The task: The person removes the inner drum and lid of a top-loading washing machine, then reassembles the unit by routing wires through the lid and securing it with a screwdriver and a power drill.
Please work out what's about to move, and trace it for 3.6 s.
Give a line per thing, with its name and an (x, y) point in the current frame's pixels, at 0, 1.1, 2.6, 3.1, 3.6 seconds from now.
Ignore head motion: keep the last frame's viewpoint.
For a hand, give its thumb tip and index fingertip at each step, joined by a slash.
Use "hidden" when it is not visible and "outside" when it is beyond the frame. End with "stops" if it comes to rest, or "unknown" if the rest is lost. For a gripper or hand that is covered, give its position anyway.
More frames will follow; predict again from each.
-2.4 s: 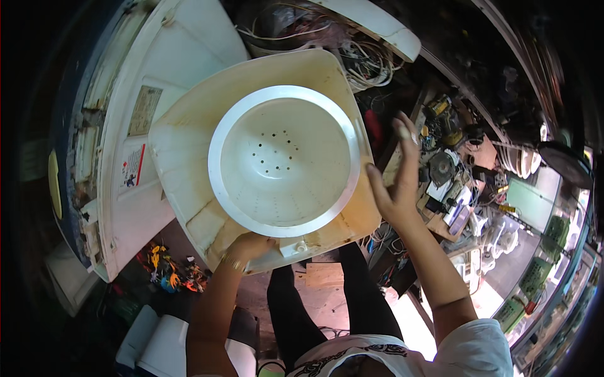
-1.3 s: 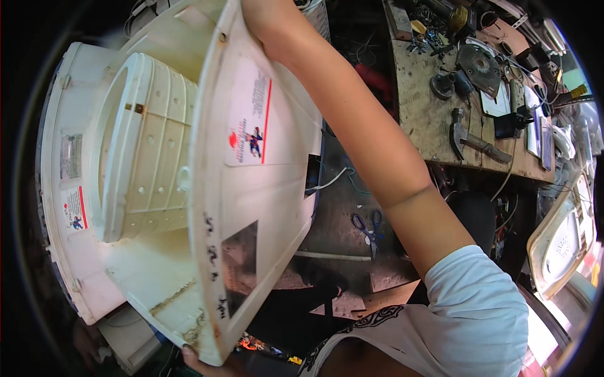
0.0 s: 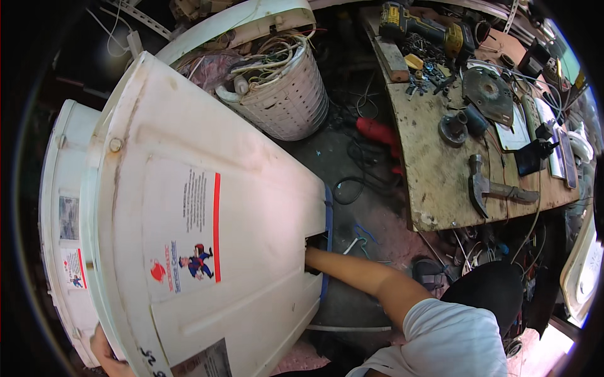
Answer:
white washing machine body: (203, 221) (198, 213) (214, 247) stops
white perforated inner drum: hidden hidden (165, 230) (164, 248) (174, 233)
left hand: (121, 331)/(103, 310) outside/(120, 338) (102, 257)/(83, 233) (112, 248)/(89, 228) (106, 239)/(86, 215)
right hand: (279, 250)/(278, 240) (275, 247)/(274, 237) (57, 197)/(62, 131) (124, 233)/(107, 157) (118, 227)/(101, 160)

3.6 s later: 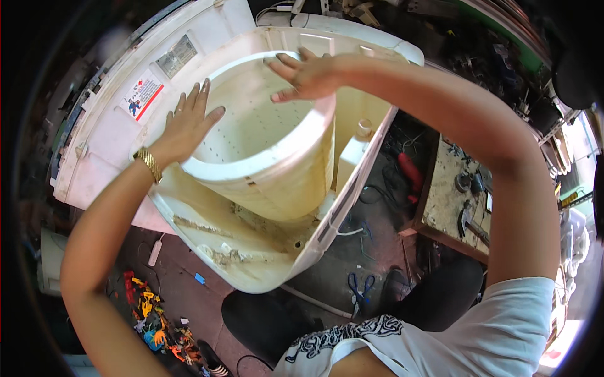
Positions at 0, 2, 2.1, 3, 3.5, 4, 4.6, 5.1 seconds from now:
white perforated inner drum: (262, 137) (292, 166) stops
left hand: (211, 98)/(197, 69) outside outside outside/(483, 374) (361, 231)/(362, 214) (310, 250)/(321, 228) (307, 271)/(314, 251) (241, 324)/(221, 317)
right hand: (262, 95)/(265, 48) (414, 337)/(417, 333) (413, 336)/(416, 332) (415, 344)/(418, 338) (402, 339)/(406, 336) (400, 341)/(405, 335) (371, 367)/(390, 362) (430, 327)/(440, 315)

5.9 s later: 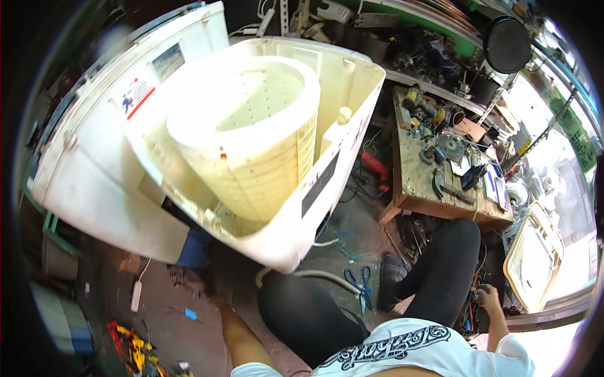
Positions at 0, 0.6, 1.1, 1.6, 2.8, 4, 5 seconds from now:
dark gray rag: (203, 281) (195, 275) (296, 294) (329, 292) (341, 297) stops
white washing machine lid: (534, 256) (534, 256) (534, 256) (534, 256) (535, 256) (519, 227) (519, 21)
left hand: (218, 284)/(208, 291) (209, 285)/(204, 283) (307, 293)/(303, 278) (327, 253)/(317, 257) (337, 279)/(320, 279) (511, 162)/(489, 151) unknown
right hand: (479, 289)/(478, 284) (440, 221)/(434, 214) (292, 272)/(273, 287) (346, 275)/(333, 277) (512, 288)/(503, 288) (508, 295)/(509, 281) unknown

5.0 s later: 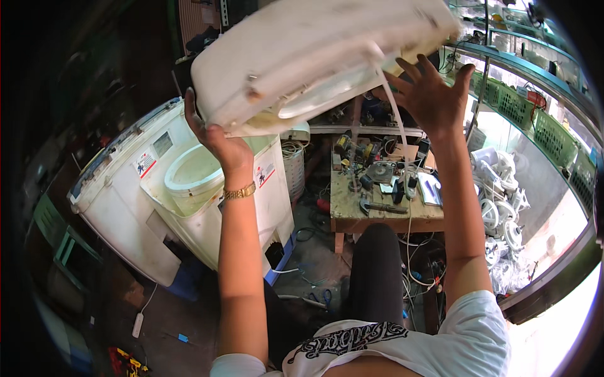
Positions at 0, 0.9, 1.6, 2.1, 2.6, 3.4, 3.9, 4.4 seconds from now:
white washing machine lid: (321, 61) (214, 137) (199, 162) (204, 148) (201, 119) (222, 132) hidden hidden
bundle of thin wires: (356, 151) hidden (267, 169) (301, 167) (262, 196) (303, 206) (318, 227) (306, 174)
left hand: (214, 130)/(200, 91) (127, 160)/(142, 146) (130, 183)/(140, 175) (137, 166)/(154, 156) (136, 138)/(146, 136) (143, 93)/(154, 89) unknown
right hand: (469, 73)/(416, 61) (291, 90)/(264, 97) (269, 175)/(266, 179) (318, 175)/(315, 183) (278, 179)/(277, 174) (301, 226)/(301, 226) (324, 254)/(322, 252) (341, 187)/(335, 188)

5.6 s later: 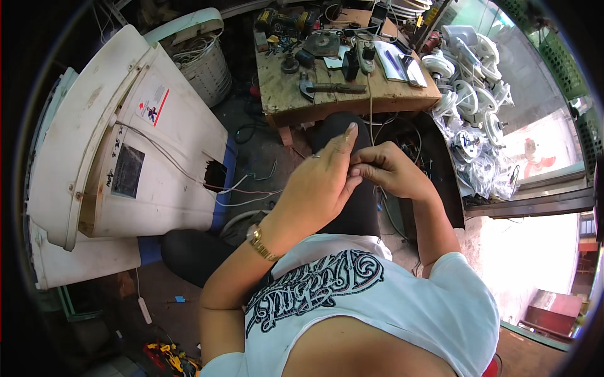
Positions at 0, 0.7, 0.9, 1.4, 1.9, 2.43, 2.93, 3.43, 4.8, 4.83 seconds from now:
bundle of thin wires: (231, 192) (222, 177) (221, 168) (209, 173) (221, 163) (231, 149) (216, 159) (221, 155) (200, 156) (201, 157)
left hand: (355, 180)/(354, 131) (321, 165)/(319, 164) (307, 160)/(306, 159) (287, 179)/(282, 184) (296, 184)/(293, 189) (284, 176)/(282, 177) (264, 196)/(262, 197) (258, 193)/(257, 193) (266, 159)/(264, 158) (265, 160)/(263, 158)
right hand: (358, 174)/(352, 169) (336, 158)/(335, 150) (315, 155)/(316, 148) (296, 184)/(294, 174) (305, 188)/(301, 179) (293, 176)/(297, 168) (274, 199)/(285, 193) (268, 197)/(278, 195) (289, 21)/(289, 16) (293, 22)/(292, 15)

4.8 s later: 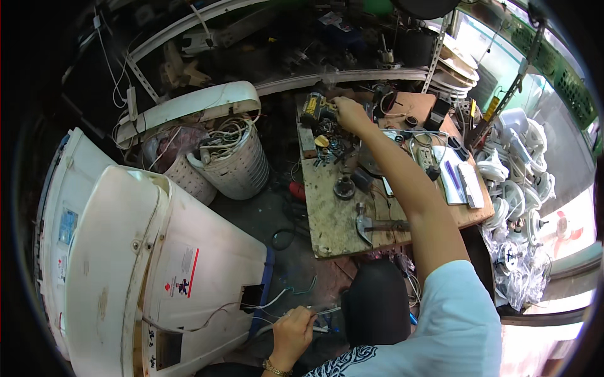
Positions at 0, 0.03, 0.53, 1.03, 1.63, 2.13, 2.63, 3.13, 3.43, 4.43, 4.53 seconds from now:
white washing machine lid: (109, 273) (109, 273) (109, 273) (109, 273) (109, 273) (109, 273) (109, 273) (109, 273) (102, 260) (42, 241) (42, 244)
bundle of thin wires: (236, 309) (237, 308) (234, 324) (236, 323) (231, 328) (247, 332) (299, 347) (328, 369) (318, 361) (136, 302) (137, 302)
yellow and black power drill: (328, 111) (328, 112) (318, 98) (312, 105) (325, 115) (319, 124) stops
left hand: (310, 318)/(309, 317) (310, 317)/(307, 316) (301, 311)/(299, 310) (297, 310)/(295, 309) (298, 310)/(295, 307) (297, 317)/(290, 316) (254, 366)/(218, 359) (138, 337)/(154, 295) (99, 264)/(111, 281) unknown
right hand: (327, 118)/(325, 110) (330, 116)/(328, 106) (331, 109)/(327, 83) (332, 114)/(322, 86) (342, 125)/(330, 99) (309, 315)/(302, 308) (339, 316)/(328, 313) (500, 268)/(499, 267) (457, 270)/(454, 268) (130, 269)/(128, 263) (133, 264)/(131, 259)

